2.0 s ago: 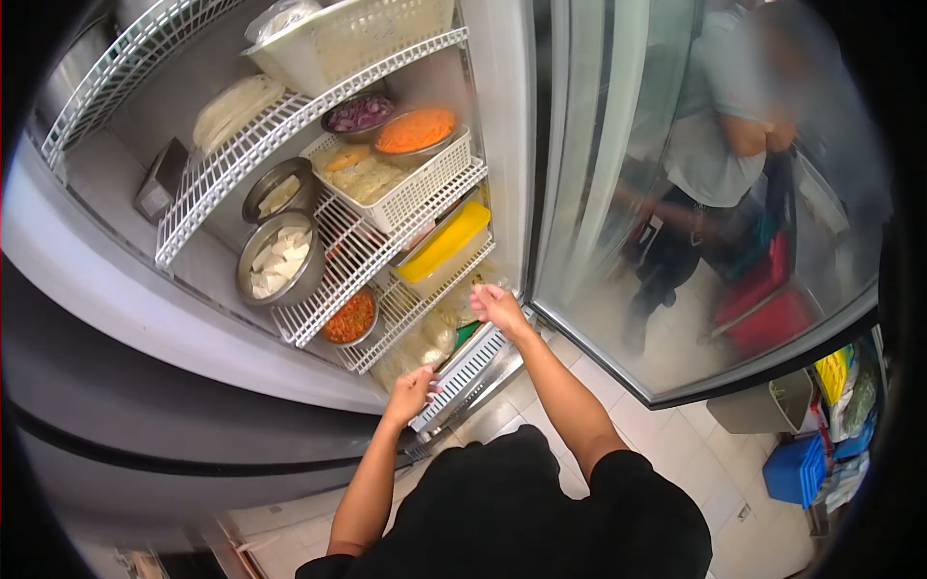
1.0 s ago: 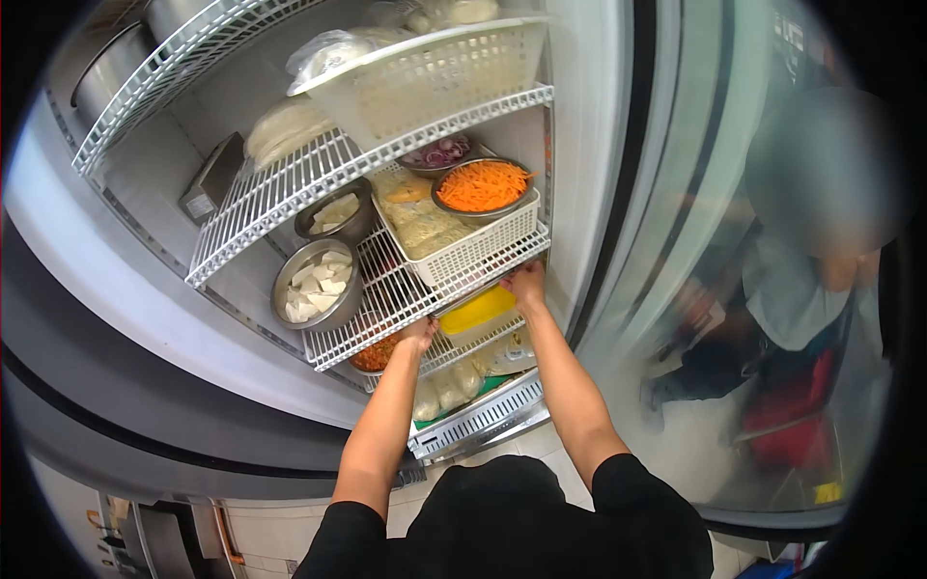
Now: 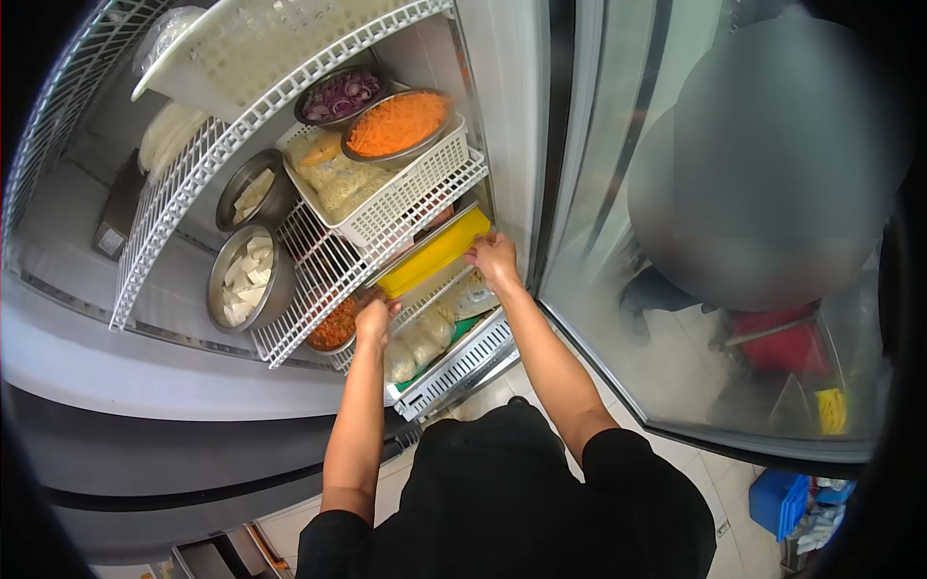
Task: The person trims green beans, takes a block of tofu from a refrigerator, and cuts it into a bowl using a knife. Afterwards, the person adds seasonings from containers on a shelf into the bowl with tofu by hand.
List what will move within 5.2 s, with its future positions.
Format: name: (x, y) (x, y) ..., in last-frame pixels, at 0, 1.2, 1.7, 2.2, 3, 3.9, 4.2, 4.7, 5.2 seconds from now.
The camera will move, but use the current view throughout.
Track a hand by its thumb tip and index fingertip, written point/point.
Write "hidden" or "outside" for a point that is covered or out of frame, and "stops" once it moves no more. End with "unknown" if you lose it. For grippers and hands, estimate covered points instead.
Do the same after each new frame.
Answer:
yellow plastic container lid: (432, 253) (436, 225) (434, 220) (436, 219) (437, 220) (435, 240) (428, 231) stops
white tofu block: hidden hidden hidden hidden hidden (543, 282) (570, 309) (628, 476) outside
glass refrigerator door: (717, 239) (717, 239) (717, 239) (717, 239) (717, 239) (717, 239) (717, 239) (862, 371) (803, 304)
left hand: (381, 286)/(384, 282) (393, 237)/(405, 226) (383, 235)/(395, 226) (387, 239)/(397, 226) (386, 235)/(396, 226) (413, 257)/(422, 248) (457, 280)/(470, 298) (708, 469)/(716, 472) (706, 439)/(721, 430)
right hand: (476, 232)/(475, 235) (502, 222)/(495, 216) (461, 223)/(455, 217) (430, 223)/(441, 213) (428, 215)/(429, 195) (557, 271)/(545, 266) (595, 293)/(570, 287) (646, 476)/(642, 453) outside/(554, 578)

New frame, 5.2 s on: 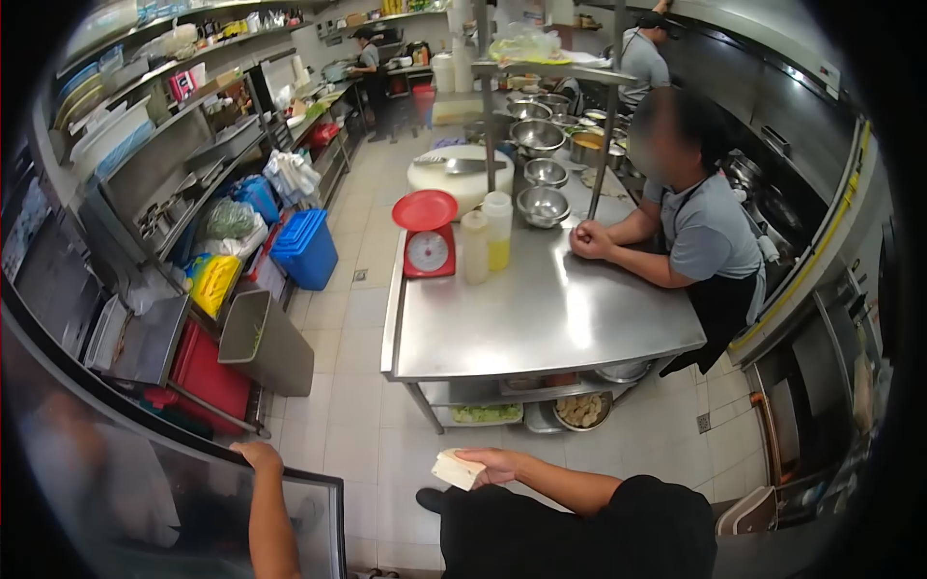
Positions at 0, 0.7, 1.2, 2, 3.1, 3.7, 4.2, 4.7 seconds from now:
white tofu block: (458, 469) (507, 419) (478, 440) (299, 477) (250, 294) (293, 259) (341, 214) (376, 183)
glass refrigerator door: (138, 499) outside outside (341, 540) stops
small steel mixing bowl: (543, 207) (543, 207) (543, 207) (543, 207) (543, 207) (543, 207) (558, 219) (562, 232)
left hand: (268, 460)/(256, 450) (454, 543)/(448, 542) outside outside (244, 288)/(250, 291) (290, 253)/(294, 258) (339, 211)/(339, 214) (375, 179)/(376, 182)
right hand: (456, 453)/(441, 460) (513, 415)/(498, 415) (481, 433)/(460, 432) (292, 477)/(297, 465) (278, 229)/(286, 221) (478, 153)/(488, 154) (551, 208)/(557, 213) (558, 216)/(563, 219)

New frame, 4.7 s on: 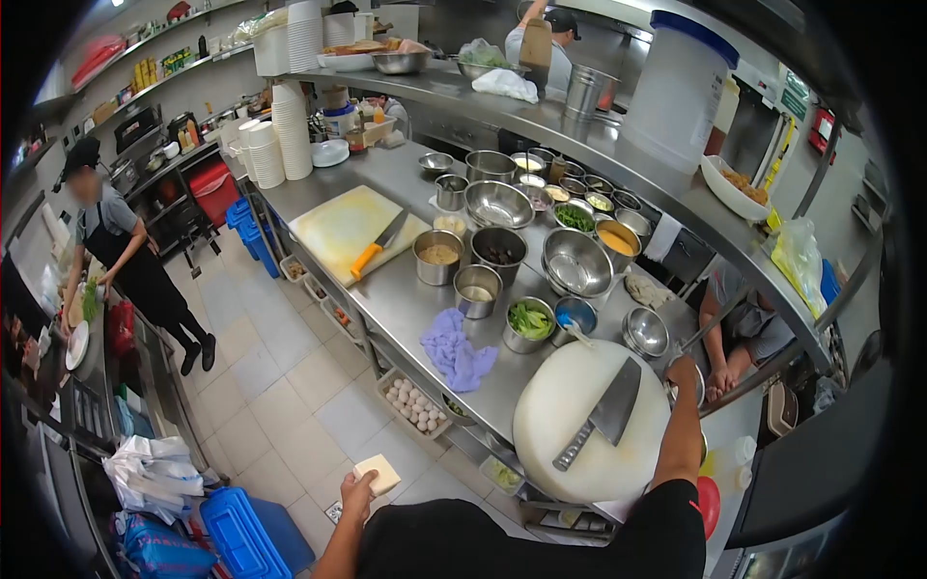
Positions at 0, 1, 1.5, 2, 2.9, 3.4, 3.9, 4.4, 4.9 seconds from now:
white tofu block: (377, 475) (337, 465) (299, 447) (298, 404) (218, 302) (212, 298) stops
small steel mixing bowl: (687, 384) (684, 323) (397, 313) (390, 297) stops
orange-handled knife: (380, 243) (380, 243) (380, 243) (380, 243) (301, 253) (242, 312) (241, 317) (242, 321) (243, 326)
left hand: (374, 472)/(366, 467) (330, 463)/(333, 460) (294, 445)/(298, 438) (292, 404)/(297, 398) (208, 303)/(220, 287) (193, 299)/(210, 285) (191, 301)/(206, 286) stops
right hand: (673, 370)/(678, 369) (710, 322)/(706, 324) (390, 340)/(396, 333) (357, 270)/(368, 258) (300, 285)/(306, 283) (253, 326)/(260, 323) (256, 332)/(262, 329) (257, 336)/(263, 333) (257, 341)/(262, 338)

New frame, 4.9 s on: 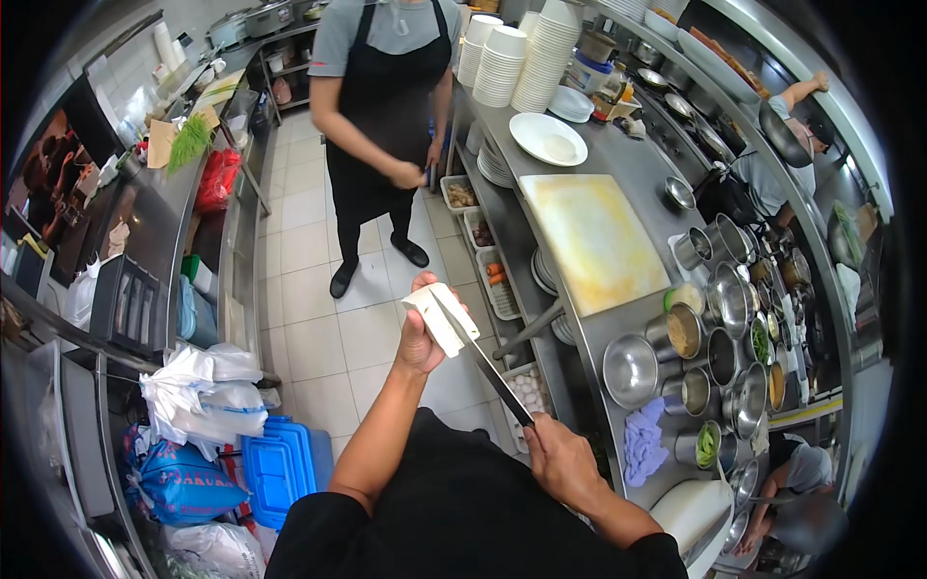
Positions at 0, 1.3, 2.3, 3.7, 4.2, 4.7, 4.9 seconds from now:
white tofu block: (442, 317) (450, 337) (463, 332) hidden hidden (461, 285) (474, 296)
orange-handled knife: (500, 385) (503, 390) (496, 400) hidden hidden hidden (570, 392)
left hand: (408, 315)/(433, 279) (434, 351)/(442, 296) (448, 345)/(452, 294) unknown
right hand: (530, 434)/(537, 429) (524, 432)/(528, 424) (508, 428)/(517, 425) unknown

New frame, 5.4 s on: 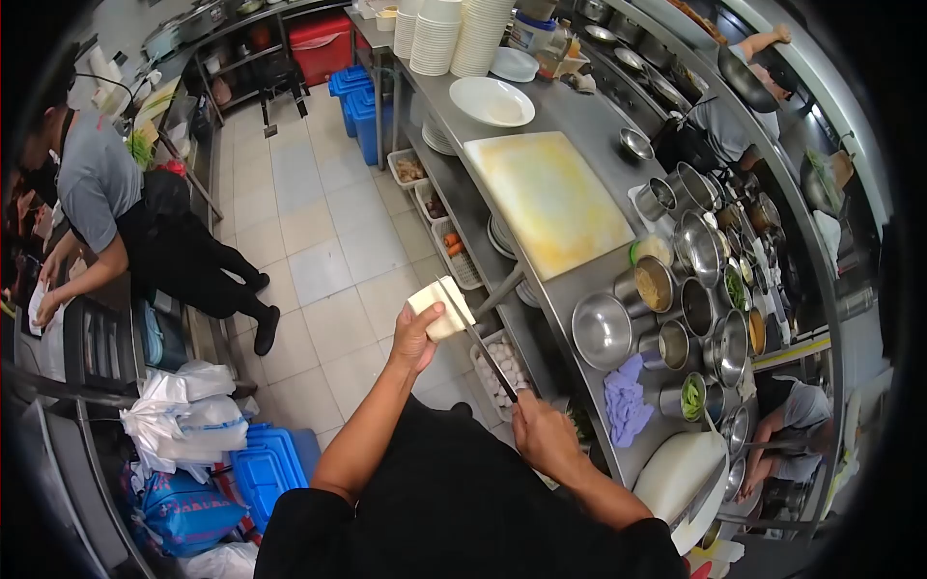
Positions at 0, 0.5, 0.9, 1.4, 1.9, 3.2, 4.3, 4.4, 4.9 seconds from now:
white tofu block: (440, 307) (436, 312) (441, 314) (449, 315) (455, 318) (457, 319) stops
orange-handled knife: (492, 363) (493, 375) (497, 375) (502, 376) (499, 371) (500, 372) (504, 373) (511, 374) (502, 382)
left hand: (440, 305)/(443, 285) (441, 309)/(442, 288) (446, 310)/(448, 291) (454, 311)/(454, 292) (457, 315)/(458, 296) (454, 313)/(454, 300) (451, 317)/(456, 306) (449, 316)/(457, 304) (455, 323)/(460, 298)

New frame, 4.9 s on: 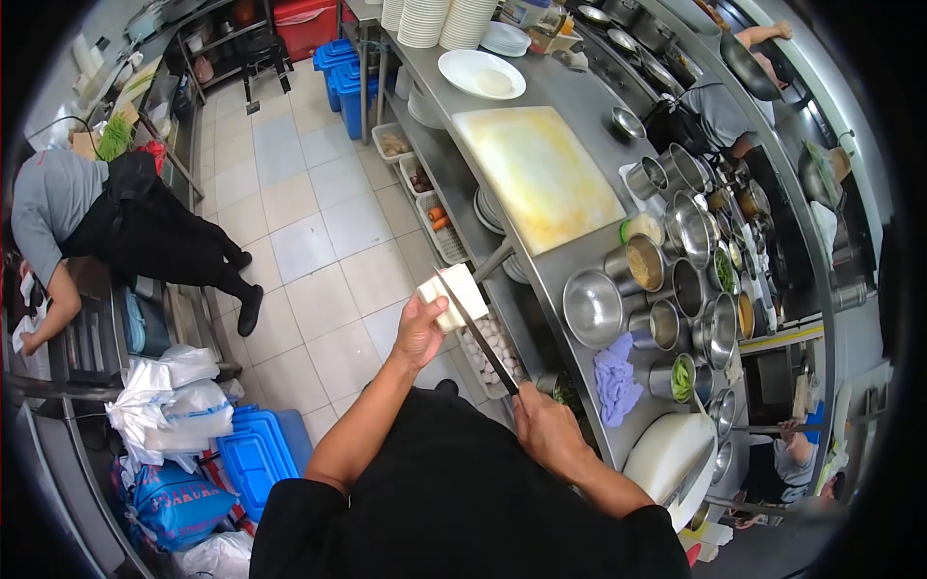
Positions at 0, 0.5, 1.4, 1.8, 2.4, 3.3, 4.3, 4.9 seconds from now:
white tofu block: (452, 297) (452, 298) (461, 298) (461, 298) (465, 296) (469, 293) (596, 326) (633, 302)
orange-handled knife: (494, 360) (491, 366) (492, 365) (491, 367) (500, 376) (504, 369) (637, 324) (660, 322)
right hand: (520, 403)/(528, 401) (518, 407)/(524, 404) (517, 404)/(520, 398) (518, 403)/(519, 393) (522, 407)/(525, 397) (523, 407)/(527, 401) (640, 326)/(626, 312) (663, 322)/(657, 315)

